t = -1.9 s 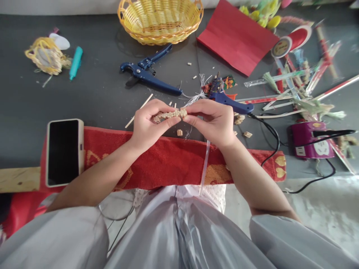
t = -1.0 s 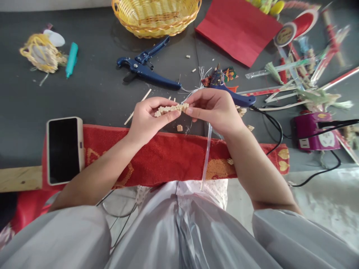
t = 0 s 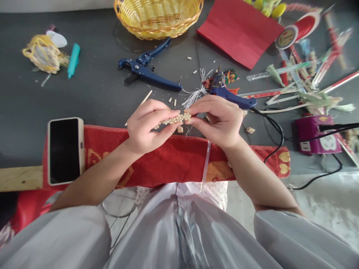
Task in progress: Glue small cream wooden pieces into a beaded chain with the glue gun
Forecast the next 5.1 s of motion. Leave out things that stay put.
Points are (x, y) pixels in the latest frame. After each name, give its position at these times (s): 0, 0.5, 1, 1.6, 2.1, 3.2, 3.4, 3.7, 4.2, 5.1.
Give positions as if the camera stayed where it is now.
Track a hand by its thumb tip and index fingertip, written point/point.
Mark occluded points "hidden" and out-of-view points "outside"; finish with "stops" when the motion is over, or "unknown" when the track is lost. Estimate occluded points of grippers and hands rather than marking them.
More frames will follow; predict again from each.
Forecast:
chain of cream wooden pieces: (174, 120) (174, 118) (173, 119) (181, 111) (181, 114) (177, 120) (177, 121) (177, 118) (174, 117) (172, 120)
left hand: (177, 123)/(179, 114) (180, 121)/(178, 115) (180, 120)/(178, 115) (183, 108)/(177, 117) (185, 113)/(177, 120) (177, 123)/(180, 117) (178, 124)/(181, 118) (179, 121)/(180, 114) (184, 127)/(179, 107) (179, 122)/(179, 116)
right hand: (183, 128)/(182, 117) (184, 122)/(184, 116) (182, 122)/(183, 116) (184, 115)/(183, 108) (182, 116)/(184, 117) (184, 123)/(183, 119) (184, 123)/(182, 119) (185, 122)/(183, 116) (184, 118)/(185, 112) (181, 128)/(181, 119)

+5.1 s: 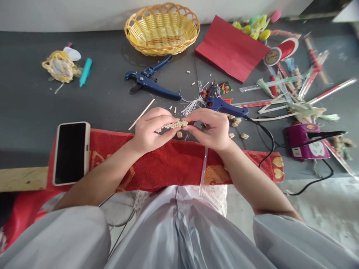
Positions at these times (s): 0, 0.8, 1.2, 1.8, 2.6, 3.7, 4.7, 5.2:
chain of cream wooden pieces: (173, 126) (181, 108) (181, 106) (176, 113) (166, 118) (177, 119) (176, 116) (176, 114)
left hand: (179, 127)/(179, 122) (176, 117)/(171, 103) (173, 113)/(169, 102) (174, 117)/(173, 113) (172, 119)/(175, 116) (178, 122)/(176, 117) (177, 119)/(177, 115) (176, 119)/(175, 112)
right hand: (181, 133)/(181, 124) (190, 111)/(191, 107) (191, 109)/(192, 104) (185, 118)/(186, 103) (174, 139)/(164, 117) (184, 124)/(185, 116) (182, 120)/(180, 114) (182, 118)/(183, 111)

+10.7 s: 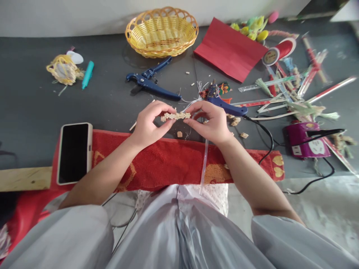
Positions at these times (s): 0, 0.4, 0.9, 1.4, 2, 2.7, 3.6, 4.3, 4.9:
chain of cream wooden pieces: (176, 116) (176, 119) (174, 125) stops
left hand: (174, 119)/(174, 115) (175, 121)/(175, 118) (171, 127)/(173, 121) (160, 118)/(169, 119) (166, 118)/(175, 122) (165, 121)/(178, 122) (158, 120)/(174, 117) stops
right hand: (183, 120)/(184, 115) (183, 121)/(182, 117) (184, 124)/(181, 123) (186, 126)/(182, 122) (186, 125)/(182, 123) (186, 125)/(182, 123) (191, 121)/(184, 120) (192, 131)/(188, 134) (211, 118)/(208, 118)

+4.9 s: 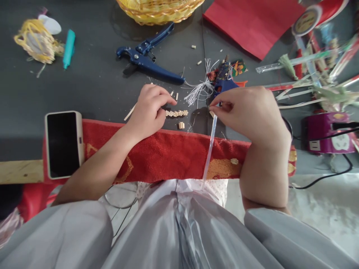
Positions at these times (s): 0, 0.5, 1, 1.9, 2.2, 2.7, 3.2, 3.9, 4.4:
small cream wooden piece: hidden (234, 120) (220, 116) (195, 109) (194, 111) (193, 111) (198, 104) (190, 113) (190, 113)
left hand: (158, 109)/(175, 107) (161, 109)/(175, 109) (171, 112)/(177, 110) (173, 116)/(179, 110) (173, 116)/(177, 110) (172, 116)/(177, 111) (172, 116)/(177, 111) (170, 116)/(175, 111) (168, 116)/(172, 113)
right hand: (219, 106)/(214, 107) (244, 121)/(241, 122) unknown

